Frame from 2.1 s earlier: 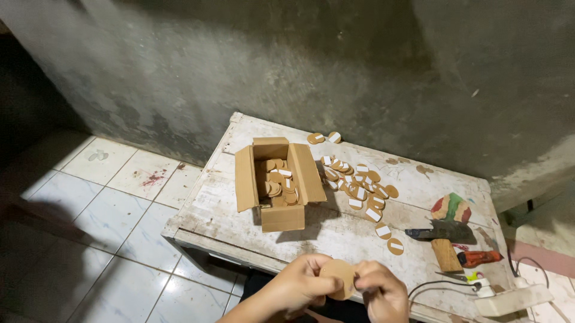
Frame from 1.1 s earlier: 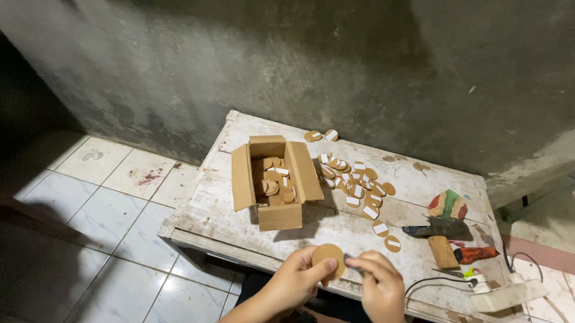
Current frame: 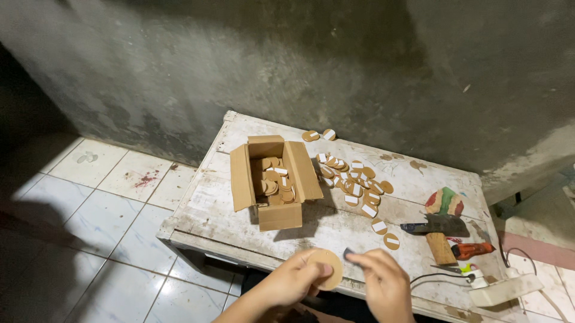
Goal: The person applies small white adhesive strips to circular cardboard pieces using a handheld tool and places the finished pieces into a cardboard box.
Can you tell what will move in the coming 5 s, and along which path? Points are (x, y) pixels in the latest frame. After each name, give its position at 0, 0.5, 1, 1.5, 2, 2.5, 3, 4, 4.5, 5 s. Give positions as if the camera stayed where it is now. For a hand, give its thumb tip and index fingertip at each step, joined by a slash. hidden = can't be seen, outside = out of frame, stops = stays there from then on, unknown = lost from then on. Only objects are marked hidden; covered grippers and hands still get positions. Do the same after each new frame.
small dark handheld tool: (349, 256) (351, 263) (354, 263) (365, 262) (372, 246) (368, 245) (362, 259) hidden hidden (378, 256)
round cardboard disc: (324, 269) (326, 283) (334, 299) (332, 294) (344, 266) (344, 248) (341, 254) (317, 232) hidden hidden
left hand: (331, 269)/(328, 275) (334, 281)/(339, 279) (338, 295)/(344, 289) (338, 299)/(337, 300) (351, 276)/(339, 273) (351, 249)/(355, 246) (356, 254)/(351, 252) (325, 232)/(319, 230) (279, 171)/(274, 165) (272, 196)/(278, 197)
right hand: (363, 265)/(350, 260) (365, 269)/(350, 267) (367, 266)/(351, 265) (373, 264)/(361, 266) (375, 247)/(369, 245) (372, 248)/(366, 243) (371, 260)/(360, 258) unknown

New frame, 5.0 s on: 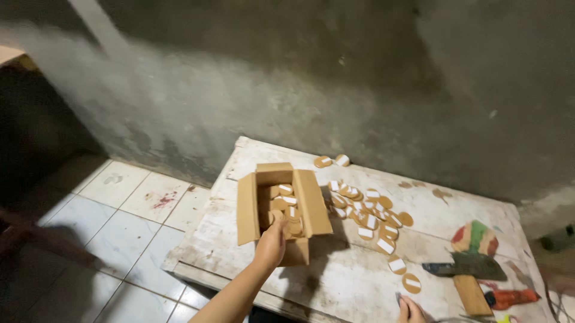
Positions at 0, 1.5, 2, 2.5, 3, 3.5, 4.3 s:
small dark handheld tool: (400, 300) (395, 294) (397, 295) (411, 299) outside outside outside
round cardboard disc: hidden hidden (365, 233) (379, 276) (388, 315) outside outside
left hand: (280, 231)/(287, 231) (355, 221)/(347, 213) (373, 238)/(370, 230) (385, 276)/(380, 267) (399, 318)/(389, 305) outside/(388, 321) outside
right hand: (404, 299)/(402, 296) (395, 296)/(391, 295) (397, 300)/(393, 293) (406, 298)/(410, 294) outside outside outside

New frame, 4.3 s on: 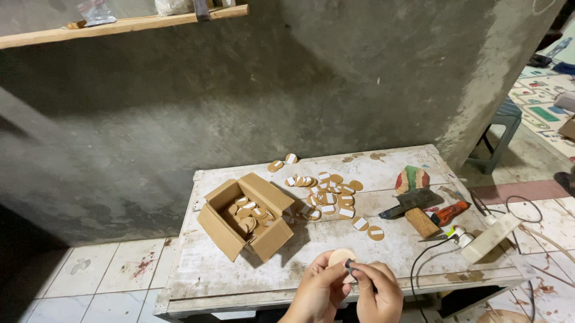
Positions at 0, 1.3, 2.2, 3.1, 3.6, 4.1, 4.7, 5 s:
small dark handheld tool: (350, 266) (336, 268) (324, 260) (330, 271) (330, 269) (326, 275) (331, 271) (344, 257)
round cardboard disc: (342, 265) (327, 261) (319, 264) (327, 273) (326, 273) (322, 267) (327, 272) (332, 282)
left hand: (348, 261)/(345, 257) (334, 263)/(327, 261) (323, 267)/(320, 262) (330, 272)/(318, 264) (326, 266)/(326, 256) (322, 261)/(313, 260) (325, 265)/(318, 261) (330, 271)/(327, 264)
right hand: (357, 267)/(350, 265) (341, 271)/(340, 265) (323, 262)/(324, 258) (337, 272)/(331, 269) (339, 265)/(333, 266) (331, 280)/(329, 275) (337, 271)/(331, 270) (350, 256)/(342, 257)

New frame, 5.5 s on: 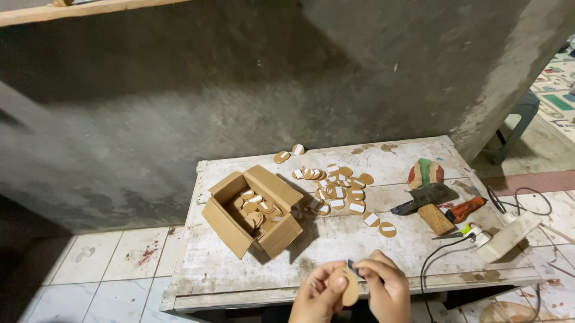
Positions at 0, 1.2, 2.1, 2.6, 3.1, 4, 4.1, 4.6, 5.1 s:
small dark handheld tool: (354, 268) (354, 295) (376, 284) (357, 305) (357, 304) (364, 288) (363, 291) (367, 281) (355, 299)
round cardboard disc: (344, 287) (348, 309) (339, 291) (345, 302) (346, 306) (344, 304) (343, 303) (344, 304) (345, 291)
left hand: (343, 277)/(345, 264) (353, 305)/(356, 274) (347, 290)/(339, 274) (352, 296)/(352, 295) (357, 305)/(355, 302) (354, 303)/(350, 299) (353, 301)/(349, 298) (357, 302)/(348, 301) (353, 298)/(354, 291)
right hand: (360, 269)/(351, 269) (360, 294)/(351, 294) (384, 274)/(374, 282) (365, 305)/(356, 304) (369, 303)/(357, 300) (374, 288)/(366, 289) (373, 292)/(364, 292) (374, 277)/(366, 283) (364, 301)/(353, 299)

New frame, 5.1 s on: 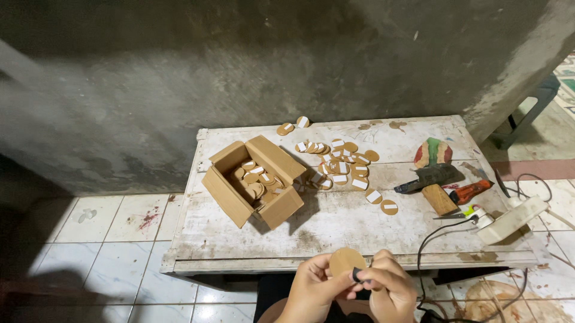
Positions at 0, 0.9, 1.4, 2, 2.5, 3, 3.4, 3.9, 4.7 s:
small dark handheld tool: (358, 275) (352, 250) (357, 271) (356, 273) (375, 264) (354, 264) (373, 253) (370, 244) (365, 255)
round cardboard disc: (348, 266) (358, 293) (347, 275) (344, 278) (357, 290) (371, 311) (331, 263) (334, 251) (341, 259)
left hand: (355, 274)/(356, 268) (366, 298)/(363, 299) (356, 285)/(355, 284) (354, 289)/(350, 286) (362, 301)/(357, 301) (371, 321)/(360, 320) (337, 270)/(339, 262) (342, 256)/(341, 250) (349, 263)/(350, 261)
right hand: (368, 278)/(356, 275) (363, 252)/(353, 253) (364, 270)/(357, 267) (365, 275)/(355, 274) (387, 265)/(377, 273) (366, 263)/(357, 267) (379, 239)/(372, 259) (373, 252)/(373, 234) (363, 255)/(364, 255)

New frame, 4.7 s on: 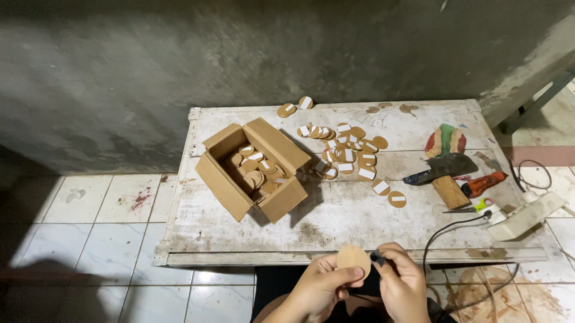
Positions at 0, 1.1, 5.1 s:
small dark handheld tool: (377, 258) (382, 241) (366, 224)
round cardboard disc: (353, 264) (267, 165) (267, 165)
left hand: (363, 270)/(363, 267) (296, 226)/(300, 246) (313, 236)/(317, 229)
right hand: (375, 258)/(377, 258) (379, 240)/(380, 235) (366, 225)/(367, 222)

